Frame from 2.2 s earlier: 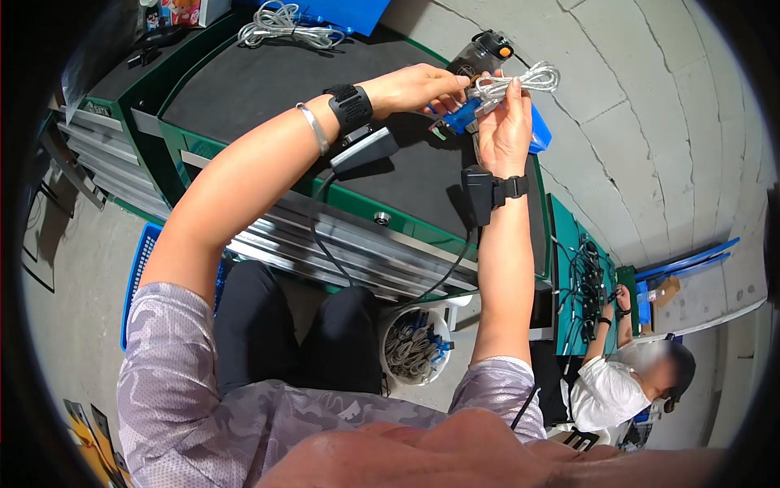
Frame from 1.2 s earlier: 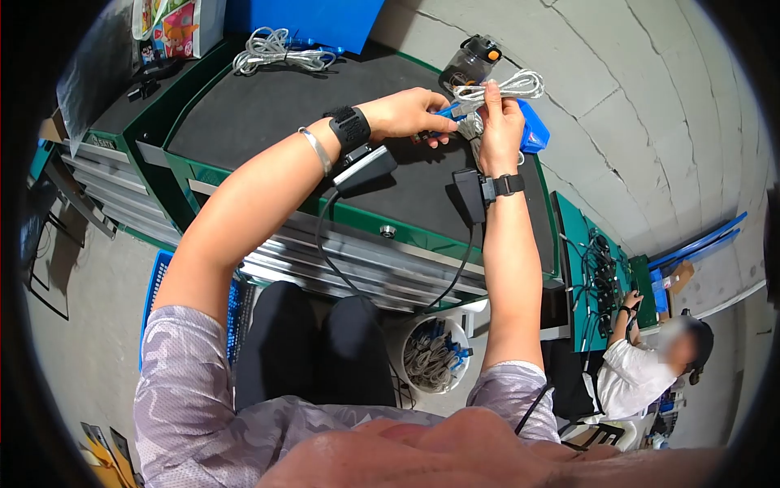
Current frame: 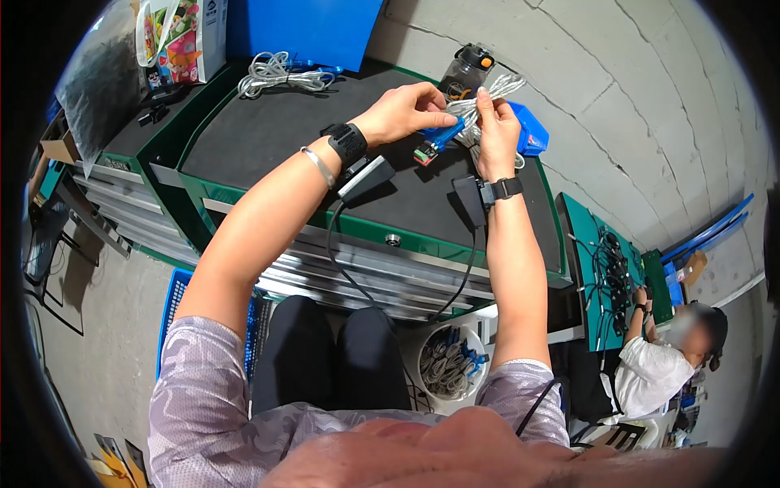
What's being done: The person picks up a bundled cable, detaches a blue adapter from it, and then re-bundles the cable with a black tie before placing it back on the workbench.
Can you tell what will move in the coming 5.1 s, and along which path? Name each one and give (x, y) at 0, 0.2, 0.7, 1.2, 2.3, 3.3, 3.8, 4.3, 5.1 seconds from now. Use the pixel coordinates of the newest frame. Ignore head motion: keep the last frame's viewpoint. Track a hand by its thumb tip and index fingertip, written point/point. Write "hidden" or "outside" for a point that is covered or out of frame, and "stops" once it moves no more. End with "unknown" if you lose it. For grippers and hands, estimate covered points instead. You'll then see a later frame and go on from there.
coiled silver cable with blue connector: (480, 102) (475, 102) (480, 105) (496, 108) (490, 116) (485, 114) (494, 116) stops
small metal adapter plug: (424, 155) (413, 146) (417, 136) (427, 117) (418, 109) (431, 111) (428, 114) (420, 121) hidden
left hand: (449, 120)/(441, 108) (446, 105)/(434, 110) (445, 87)/(439, 114) (443, 98)/(429, 128) (433, 92)/(425, 117) (437, 89)/(445, 113) (438, 94)/(436, 115) (436, 99)/(421, 126) (437, 103)/(431, 114)
right hand: (482, 92)/(478, 97) (479, 90)/(469, 97) (487, 91)/(477, 106) (505, 92)/(492, 98) (467, 97)/(462, 100) (484, 95)/(473, 95) (483, 93)/(473, 101) (471, 97)/(464, 106) (470, 94)/(454, 104)

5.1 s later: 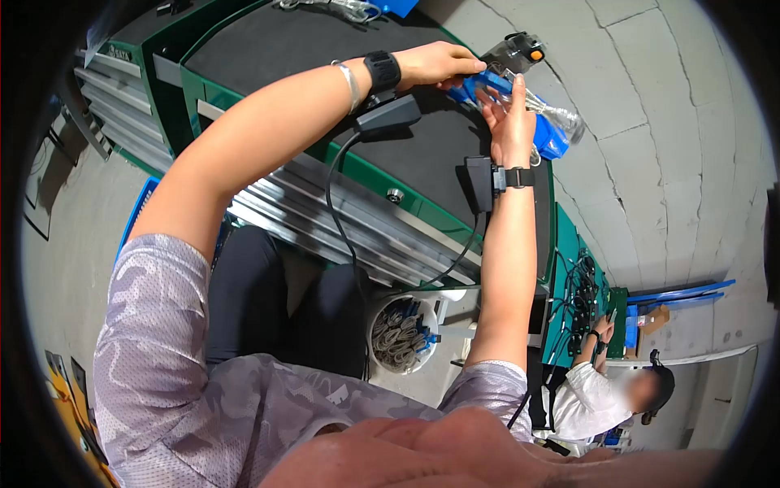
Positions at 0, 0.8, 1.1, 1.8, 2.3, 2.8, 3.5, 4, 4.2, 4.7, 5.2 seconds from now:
coiled silver cable with blue connector: (539, 106) (542, 105) (548, 111) (472, 116) stops
coiled silver cable with blue connector and black tie: (346, 7) (346, 7) (346, 7) (346, 7) outside outside (551, 89) (538, 75) (522, 71) (512, 60) (497, 57)
small metal adapter plug: hidden (486, 56) (481, 60) (416, 63) stops
left hand: (486, 73)/(473, 82) (488, 68)/(477, 60) (483, 66)/(468, 70) (445, 24)/(431, 17) (347, 1)/outside outside (505, 51)/(490, 56) (491, 61)/(478, 69) (481, 62)/(472, 69) (501, 55)/(486, 66) (497, 52)/(473, 62)
right hand: (521, 78)/(499, 81) (524, 78)/(518, 78) (514, 78)/(512, 77) (505, 79)/(500, 80) (471, 83)/(468, 81) (475, 84)/(473, 84) (490, 76)/(482, 69) (497, 76)/(486, 62) (490, 77)/(481, 63) (479, 78)/(455, 71) (475, 83)/(453, 77)

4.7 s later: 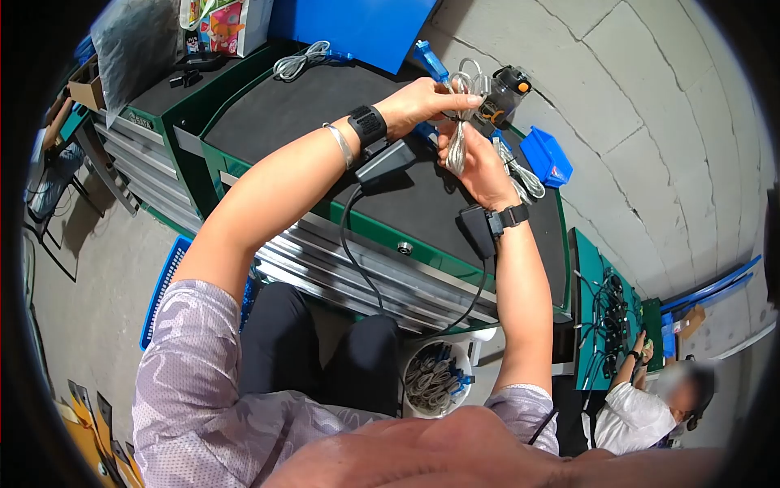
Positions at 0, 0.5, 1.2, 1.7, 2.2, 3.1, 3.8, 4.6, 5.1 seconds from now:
coiled silver cable with blue connector and black tie: (462, 118) (458, 120) (471, 118) (486, 120) (481, 120) (463, 127) (464, 121) (463, 100) (461, 108)
left hand: (478, 101)/(470, 113) (476, 98)/(458, 112) (455, 74)/(462, 77) (460, 92)/(474, 73) (461, 98)/(467, 88) (450, 95)/(453, 76) (435, 104)/(428, 88) (432, 90)/(430, 79) (434, 99)/(431, 86)
right hand: (464, 127)/(443, 124) (462, 132)/(442, 130) (485, 131)/(453, 120) (494, 133)/(469, 119) (487, 135)/(464, 121) (498, 118)/(455, 123) (495, 129)/(499, 124) (493, 120)/(486, 114) (480, 124)/(481, 121)

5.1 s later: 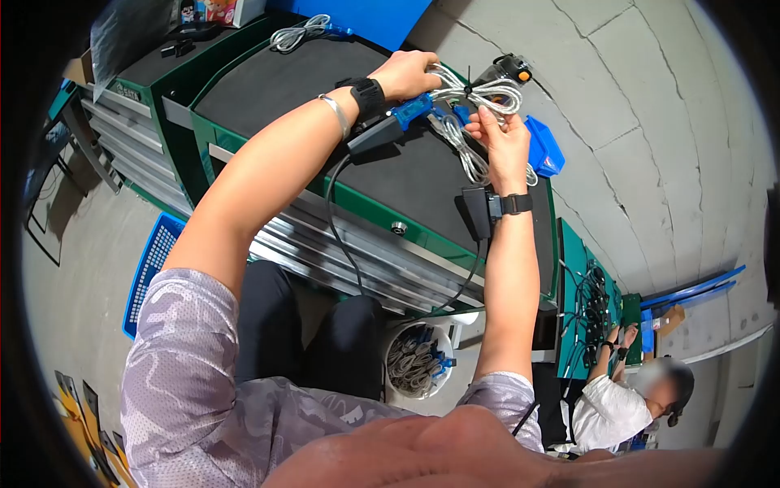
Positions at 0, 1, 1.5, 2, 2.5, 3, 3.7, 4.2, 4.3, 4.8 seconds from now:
coiled silver cable with blue connector and black tie: (468, 90) (480, 115) (469, 116) (517, 100) (457, 88) (454, 104) (459, 104) (491, 102) (489, 105) (486, 105)
left hand: (436, 80)/(434, 67) (448, 98)/(454, 89) (448, 88)/(462, 78) (453, 45)/(445, 38) (488, 77)/(481, 99) (484, 80)/(482, 111) (486, 82)/(479, 114) (488, 78)/(477, 102) (488, 78)/(475, 102) (473, 103)/(468, 99)
right hand: (482, 108)/(483, 105) (504, 123)/(498, 104) (527, 107)/(471, 111) (520, 112)/(503, 103) (446, 110)/(454, 97) (450, 113)/(437, 116) (450, 112)/(446, 120) (487, 105)/(481, 117) (480, 106)/(473, 109) (476, 107)/(472, 112)

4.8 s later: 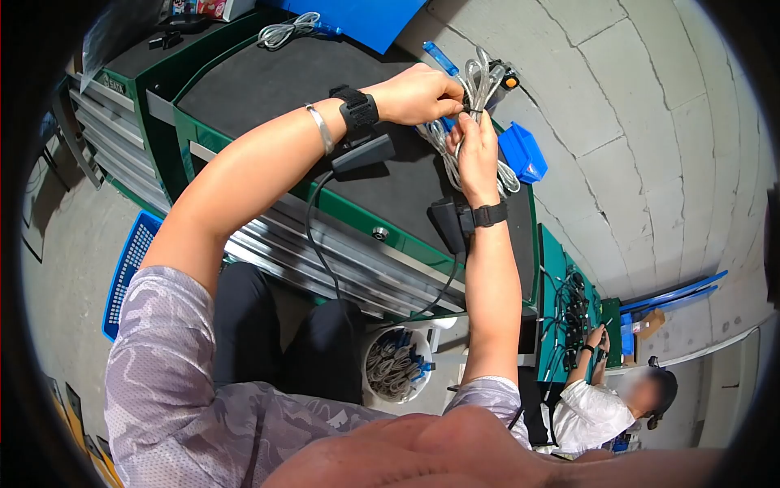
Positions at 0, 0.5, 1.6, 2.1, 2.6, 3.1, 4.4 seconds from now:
coiled silver cable with blue connector and black tie: (473, 111) (475, 110) (441, 110) (439, 110) (465, 108) (456, 112) (472, 100)
left hand: (460, 109)/(456, 104) (462, 104)/(459, 102) (465, 85)/(455, 87) (468, 81)/(455, 86) (462, 118)/(456, 107) (458, 110)/(459, 112) (462, 108)/(471, 96)
right hand: (463, 113)/(458, 117) (472, 110)/(459, 113) (440, 114)/(423, 120) (448, 113)/(422, 117) (483, 107)/(444, 108) (466, 112)/(449, 122) (476, 110)/(461, 117)

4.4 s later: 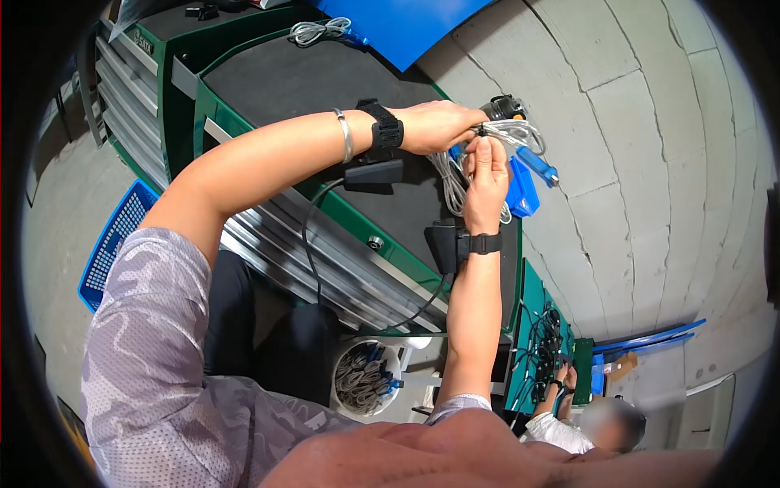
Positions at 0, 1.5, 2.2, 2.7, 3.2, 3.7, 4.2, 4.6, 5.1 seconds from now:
coiled silver cable with blue connector and black tie: (483, 131) (477, 140) (490, 158) (469, 157) (472, 154) (497, 156) (498, 150) stops
left hand: (472, 137)/(481, 126) (477, 130)/(472, 153) (492, 131)/(498, 103) (489, 107)/(488, 114) (489, 104)/(482, 116) (483, 152)/(473, 165) (478, 164)/(472, 158) (469, 160)/(472, 139) (468, 156)/(475, 127)
right hand: (485, 140)/(470, 145) (510, 142)/(484, 133) (489, 138)/(496, 133) (479, 137)/(474, 124) (484, 141)/(482, 134) (520, 148)/(512, 141) (523, 146)/(508, 137) (517, 147)/(501, 137) (522, 150)/(497, 137)

